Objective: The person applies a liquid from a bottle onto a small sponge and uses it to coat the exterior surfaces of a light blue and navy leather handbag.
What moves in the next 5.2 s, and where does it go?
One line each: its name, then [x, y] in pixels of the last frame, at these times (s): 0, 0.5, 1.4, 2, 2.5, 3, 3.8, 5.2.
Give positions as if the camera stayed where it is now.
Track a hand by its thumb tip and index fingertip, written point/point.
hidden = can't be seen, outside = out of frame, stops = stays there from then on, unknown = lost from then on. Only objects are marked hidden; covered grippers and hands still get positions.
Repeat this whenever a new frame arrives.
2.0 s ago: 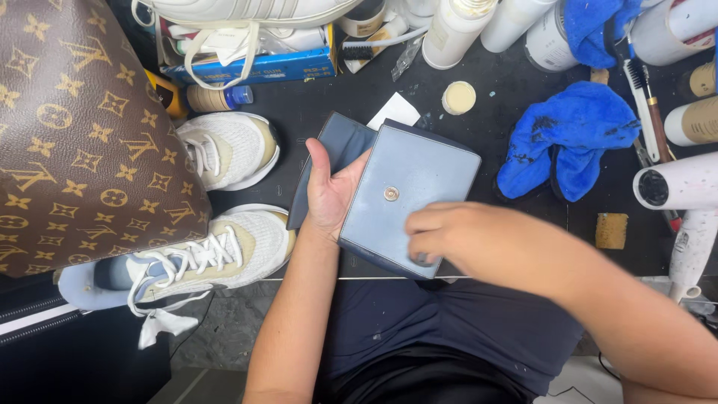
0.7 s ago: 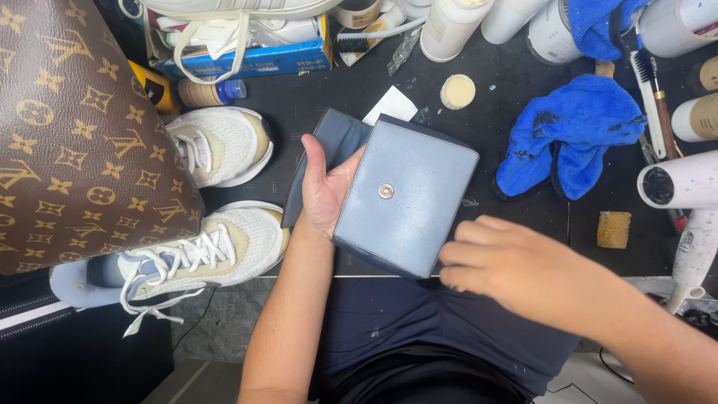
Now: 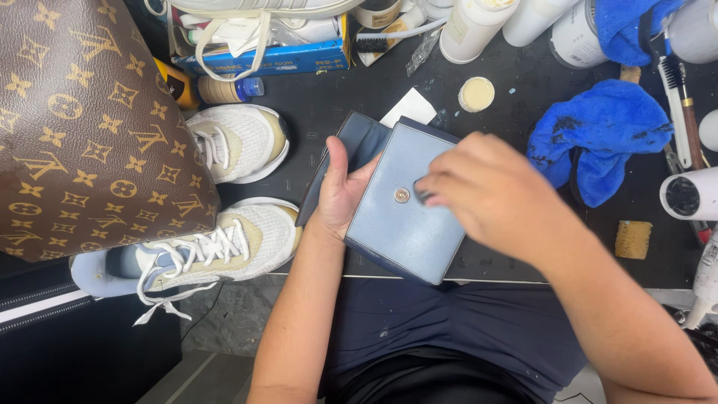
small black sponge applicator with handle: [424, 192] [404, 240] [403, 237] [431, 245] [453, 252] [464, 233] hidden [526, 248]
left hand: [326, 140]/[412, 145] [324, 140]/[410, 145] [326, 141]/[410, 147] [333, 142]/[410, 147] [334, 142]/[410, 147] [332, 143]/[408, 146] [325, 141]/[405, 145] [367, 211]/[342, 177]
right hand: [433, 209]/[426, 193] [406, 248]/[403, 233] [409, 239]/[408, 235] [469, 272]/[458, 259] [455, 267]/[460, 249] [467, 248]/[472, 230] [416, 288]/[401, 274] [524, 257]/[523, 234]

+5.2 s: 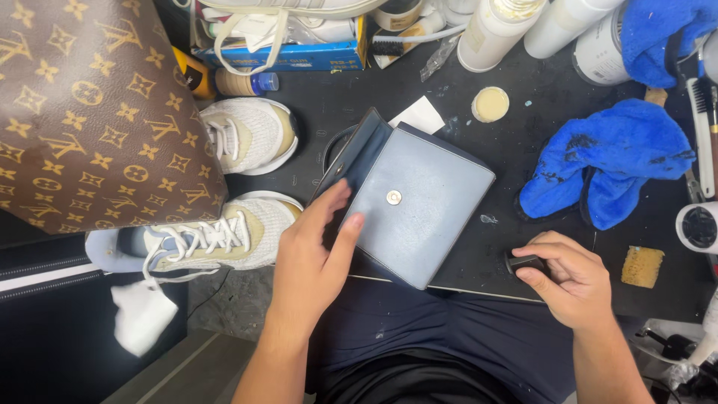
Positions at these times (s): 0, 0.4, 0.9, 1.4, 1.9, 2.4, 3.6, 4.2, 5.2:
light blue and navy leather handbag: [409, 200] [407, 200] [407, 181] [439, 195] [426, 200] [395, 175] [384, 209] [378, 189] [399, 176]
small black sponge applicator with handle: [522, 264] [520, 263] [540, 259] [540, 255] [553, 243] [592, 210] [490, 100] [537, 93] [459, 182]
left hand: [362, 216]/[342, 180] [385, 242]/[343, 183] [422, 94]/[418, 125] [348, 129]/[378, 174] [326, 213]/[359, 225] [321, 181]/[346, 189] [348, 245]/[366, 202] [348, 250]/[350, 199] [411, 241]/[412, 193]
right hand: [518, 273]/[519, 250] [517, 272]/[518, 251] [534, 268]/[541, 251] [536, 267]/[546, 246] [570, 247]/[566, 238] [598, 217]/[612, 202] [492, 111]/[495, 93] [536, 102]/[537, 86] [463, 190]/[462, 168]

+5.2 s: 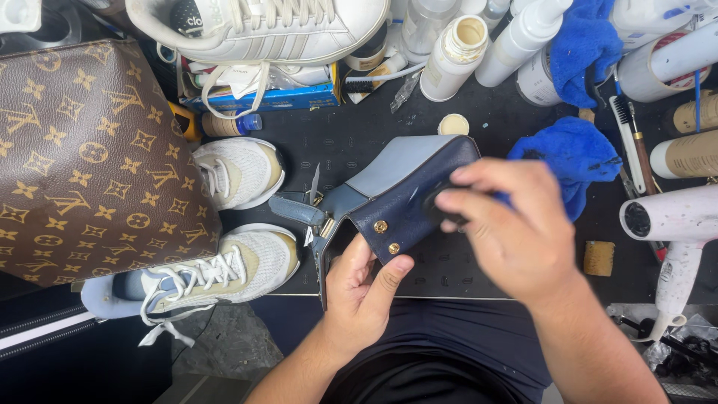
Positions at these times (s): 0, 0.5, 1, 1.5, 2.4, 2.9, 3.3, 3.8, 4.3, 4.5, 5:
light blue and navy leather handbag: [390, 202] [380, 203] [358, 198] [373, 194] [371, 189] [375, 181] [371, 171] [365, 158] [370, 162] [378, 167] [377, 175]
small black sponge applicator with handle: [444, 205] [441, 208] [465, 124] [460, 125] [467, 192] [459, 166] [423, 187] [436, 163] [447, 141] [422, 185] [398, 208]
left hand: [407, 260]/[403, 216] [396, 263]/[390, 218] [360, 270]/[343, 220] [374, 262]/[361, 214] [396, 249]/[388, 197] [361, 282]/[394, 184] [324, 281]/[382, 170] [311, 284]/[365, 163] [329, 284]/[366, 173] [352, 285]/[379, 181] [337, 277]/[393, 193]
right hand: [448, 212]/[446, 194] [463, 205]/[455, 188] [465, 129]/[472, 119] [459, 132]/[465, 117] [480, 195]/[488, 173] [474, 183]/[462, 166] [448, 198]/[434, 181] [423, 206]/[409, 198] [457, 155]/[447, 142] [433, 190]/[424, 176] [421, 225]/[397, 207]

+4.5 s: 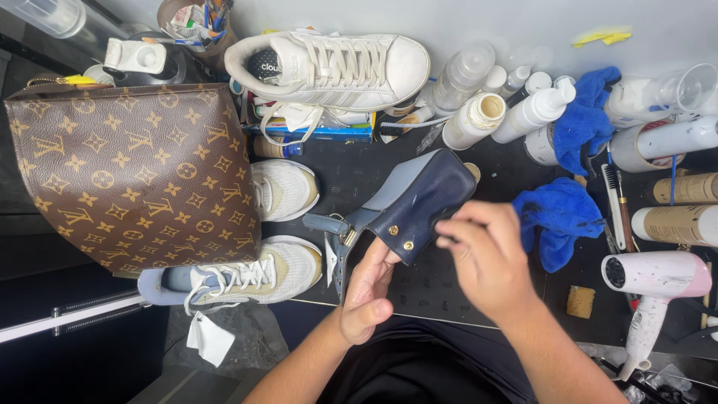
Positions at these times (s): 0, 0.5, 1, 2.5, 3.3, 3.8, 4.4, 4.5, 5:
light blue and navy leather handbag: [408, 211] [407, 217] [406, 220] [412, 226] [425, 230] hidden hidden hidden hidden
small black sponge applicator with handle: [442, 228] [422, 246] [425, 247] [427, 253] [505, 186] [495, 198] [480, 163] [477, 165] [471, 167]
left hand: [382, 307]/[405, 219] [369, 299]/[416, 230] [364, 298]/[419, 231] [427, 348]/[447, 242] [387, 266]/[407, 254] unknown
right hand: [450, 233]/[445, 222] [438, 262]/[422, 246] [439, 258]/[425, 241] [452, 252]/[426, 234] [526, 188]/[535, 172] [517, 200]/[520, 184] [490, 167]/[488, 155] [484, 170]/[481, 155] [484, 176]/[470, 162]

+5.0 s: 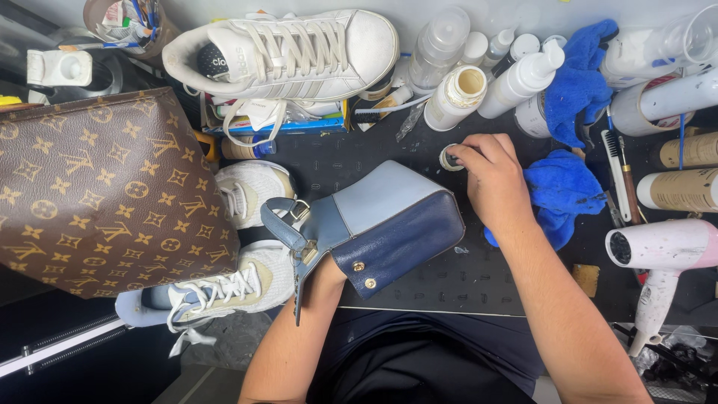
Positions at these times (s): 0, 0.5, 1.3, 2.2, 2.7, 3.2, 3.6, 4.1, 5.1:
small black sponge applicator with handle: [453, 157] [513, 192] [440, 237] [447, 240] [431, 252] [443, 257] [470, 221] [451, 259] [394, 278]
right hand: [469, 165]/[452, 151] [525, 196]/[534, 179] [454, 238]/[447, 224] [455, 260]/[444, 254] [446, 267]/[435, 260] [460, 264]/[449, 256] [482, 227]/[478, 223] [466, 250]/[459, 250] [414, 304]/[403, 282]

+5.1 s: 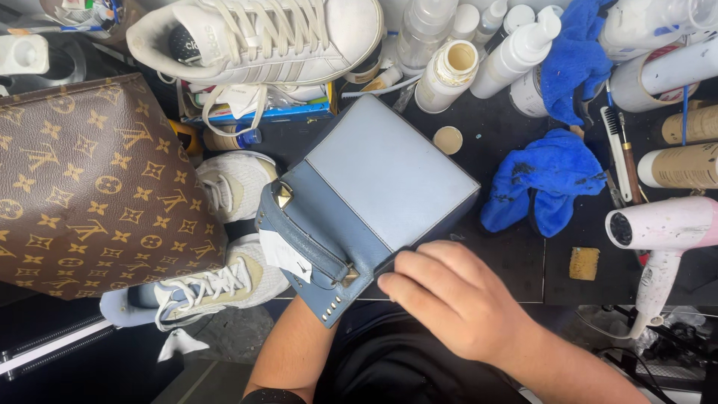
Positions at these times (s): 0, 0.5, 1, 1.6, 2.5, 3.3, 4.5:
small black sponge applicator with handle: [387, 268] [428, 229] [461, 203] [450, 137] [502, 168] [455, 198] [415, 258]
right hand: [410, 294]/[396, 272] [428, 258]/[422, 244] [466, 202]/[480, 190] [457, 146]/[450, 127] [505, 179]/[517, 159] [461, 207]/[451, 199] [423, 265]/[417, 262]

